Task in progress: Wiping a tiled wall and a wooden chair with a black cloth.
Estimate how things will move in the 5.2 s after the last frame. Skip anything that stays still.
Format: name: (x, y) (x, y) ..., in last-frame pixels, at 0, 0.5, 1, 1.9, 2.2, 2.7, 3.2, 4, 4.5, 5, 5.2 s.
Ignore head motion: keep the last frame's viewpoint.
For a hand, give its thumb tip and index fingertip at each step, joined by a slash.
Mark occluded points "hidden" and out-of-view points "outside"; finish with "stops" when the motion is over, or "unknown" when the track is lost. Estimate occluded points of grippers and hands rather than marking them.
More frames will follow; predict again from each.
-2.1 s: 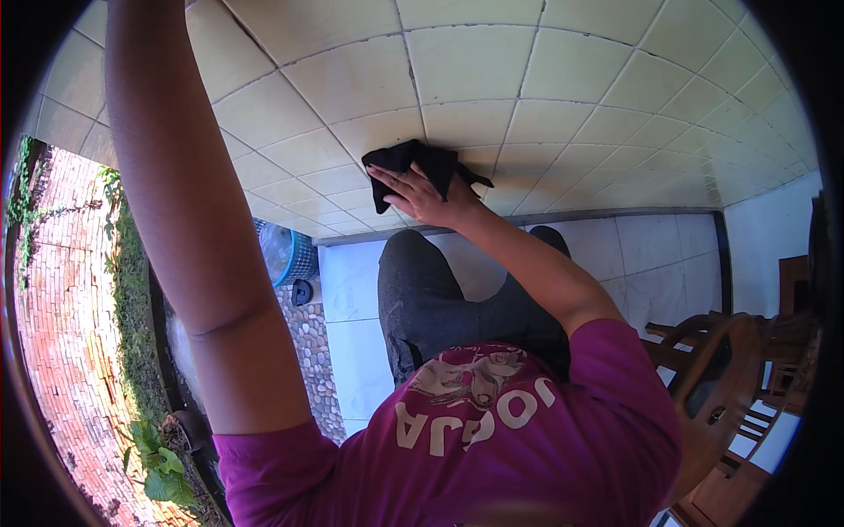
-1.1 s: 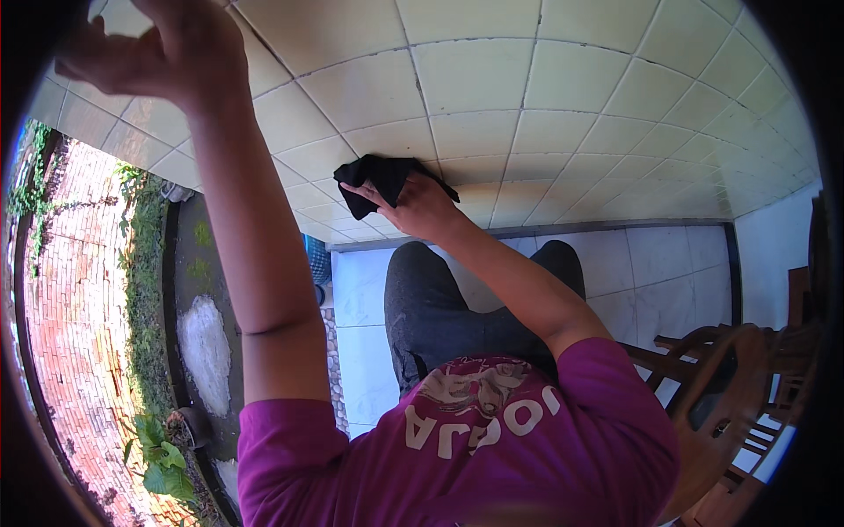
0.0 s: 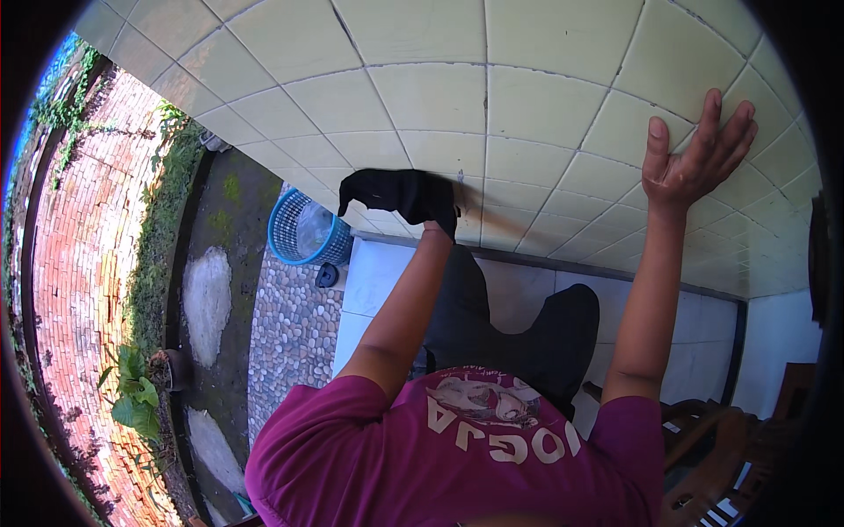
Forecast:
black cloth: (402, 192) (369, 195) (306, 187) (362, 203) (369, 221) (362, 210) (422, 202) (486, 233) (491, 229) (484, 236) (507, 235)
left hand: (427, 181)/(431, 173) (387, 176)/(384, 171) (314, 168)/(319, 161) (368, 194)/(371, 188) (370, 203)/(376, 199) (373, 197)/(379, 187) (440, 199)/(438, 193) (487, 234)/(494, 226) (497, 232)/(506, 230) (485, 231)/(495, 229) (521, 240)/(527, 243)

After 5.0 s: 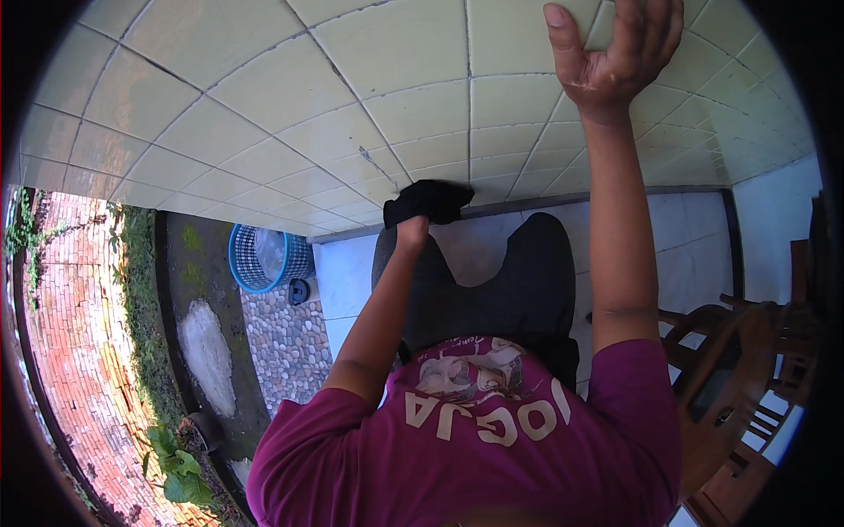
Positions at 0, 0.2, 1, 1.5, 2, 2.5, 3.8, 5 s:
black cloth: (429, 202) (450, 193) (503, 175) (446, 197) (492, 236) (542, 181) (625, 147) (573, 185)
left hand: (428, 196)/(438, 191) (467, 193)/(475, 195) (520, 177)/(519, 178) (455, 192)/(457, 184) (431, 213)/(447, 181) unknown

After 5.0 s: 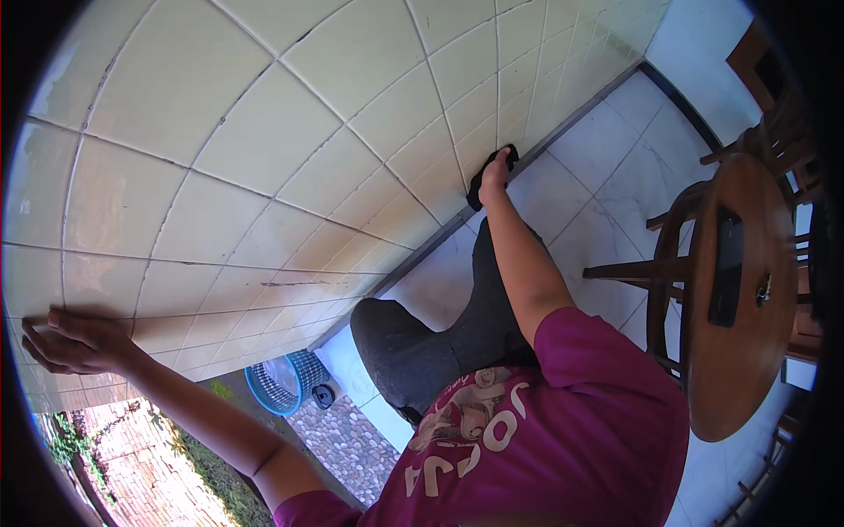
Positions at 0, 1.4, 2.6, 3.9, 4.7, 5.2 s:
black cloth: (491, 171) (476, 178) (435, 215) (482, 180) (377, 263) (354, 286)
left hand: (51, 311)/(25, 317) (48, 315)/(26, 323) (50, 311)/(41, 329) (49, 313)/(35, 331) (53, 315)/(45, 329) unknown
right hand: (507, 135)/(505, 139) (470, 174)/(471, 170) (441, 202)/(430, 208) (477, 175)/(474, 177) (398, 234)/(383, 229) (372, 255)/(359, 259)

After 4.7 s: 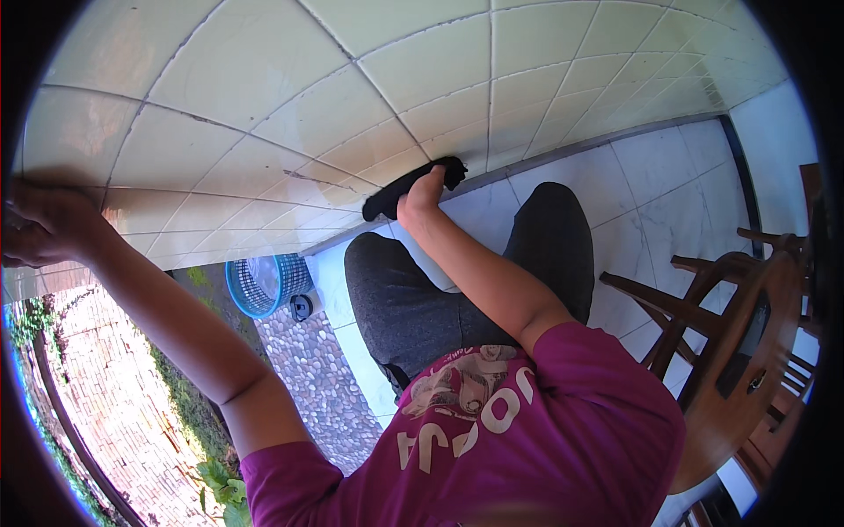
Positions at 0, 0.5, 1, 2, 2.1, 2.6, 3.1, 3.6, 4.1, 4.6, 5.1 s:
black cloth: (406, 186) (374, 202) (354, 221) (337, 212) (309, 217) (268, 247) (334, 229) (357, 218) (386, 205) (387, 203) (426, 183)
right hand: (441, 163)/(424, 153) (406, 176)/(389, 175) (375, 201)/(359, 204) (478, 212)/(475, 198) (478, 215)/(476, 201) (486, 226)/(489, 213) (500, 238)/(504, 222) (491, 241)/(496, 227) (482, 251)/(486, 234) (485, 251)/(491, 234) (439, 186)/(430, 188)

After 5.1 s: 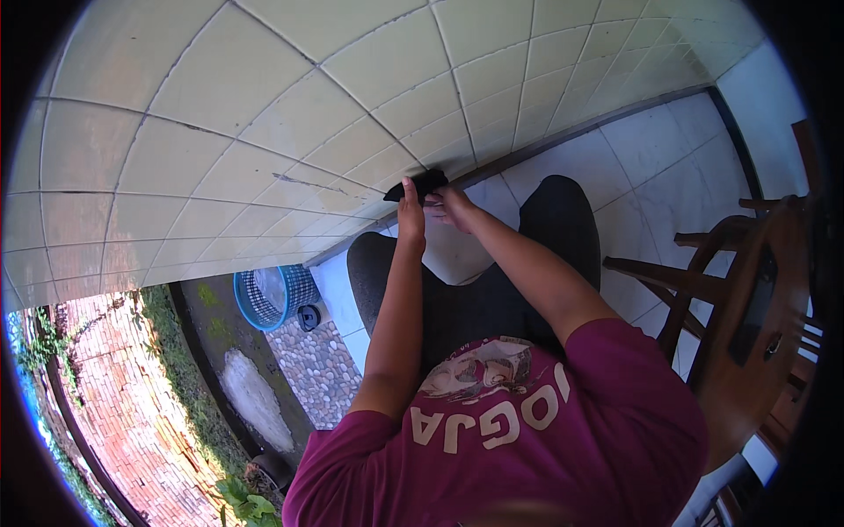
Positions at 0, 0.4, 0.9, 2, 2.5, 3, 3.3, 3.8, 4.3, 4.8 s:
black cloth: (419, 184) (443, 177) (503, 138) (587, 76) (560, 44) (541, 61) outside outside (636, 25) (606, 82)
left hand: (405, 180)/(416, 188) (134, 297)/(130, 261) (48, 217)/(22, 227) (66, 205)/(28, 223) stops
right hand: (432, 186)/(425, 190) (459, 161)/(455, 156) (506, 136)/(515, 142) (563, 83)/(577, 74) (508, 50)/(539, 20) (500, 71)/(520, 38) outside outside (608, 15)/(632, 11) (610, 71)/(610, 80)

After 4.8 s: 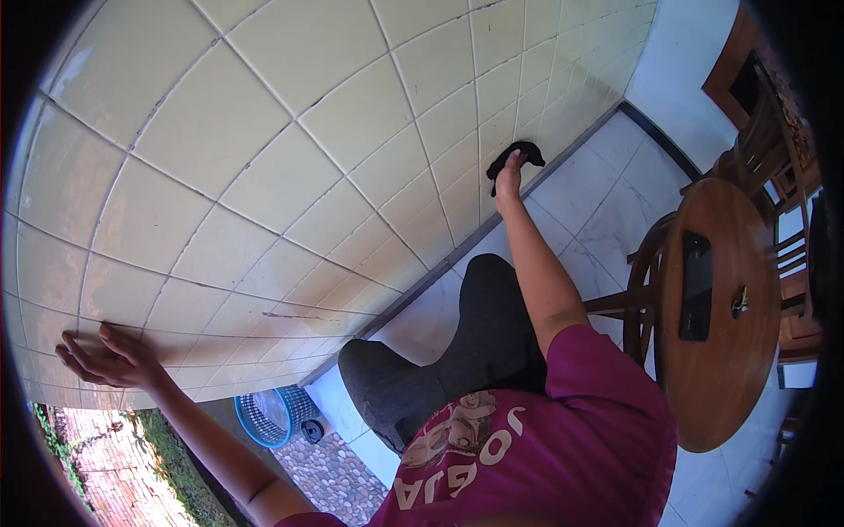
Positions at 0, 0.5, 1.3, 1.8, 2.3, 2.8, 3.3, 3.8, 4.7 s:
black cloth: (518, 155) (497, 141) (523, 98) (535, 64) (522, 53) (433, 65) (427, 122) (428, 114) outside
right hand: (518, 146)/(523, 151) (480, 145)/(496, 130) (504, 107)/(513, 106) (511, 67)/(521, 63) (491, 66)/(504, 53) (411, 81)/(414, 49) (418, 129)/(406, 104) (419, 120)/(417, 107) outside

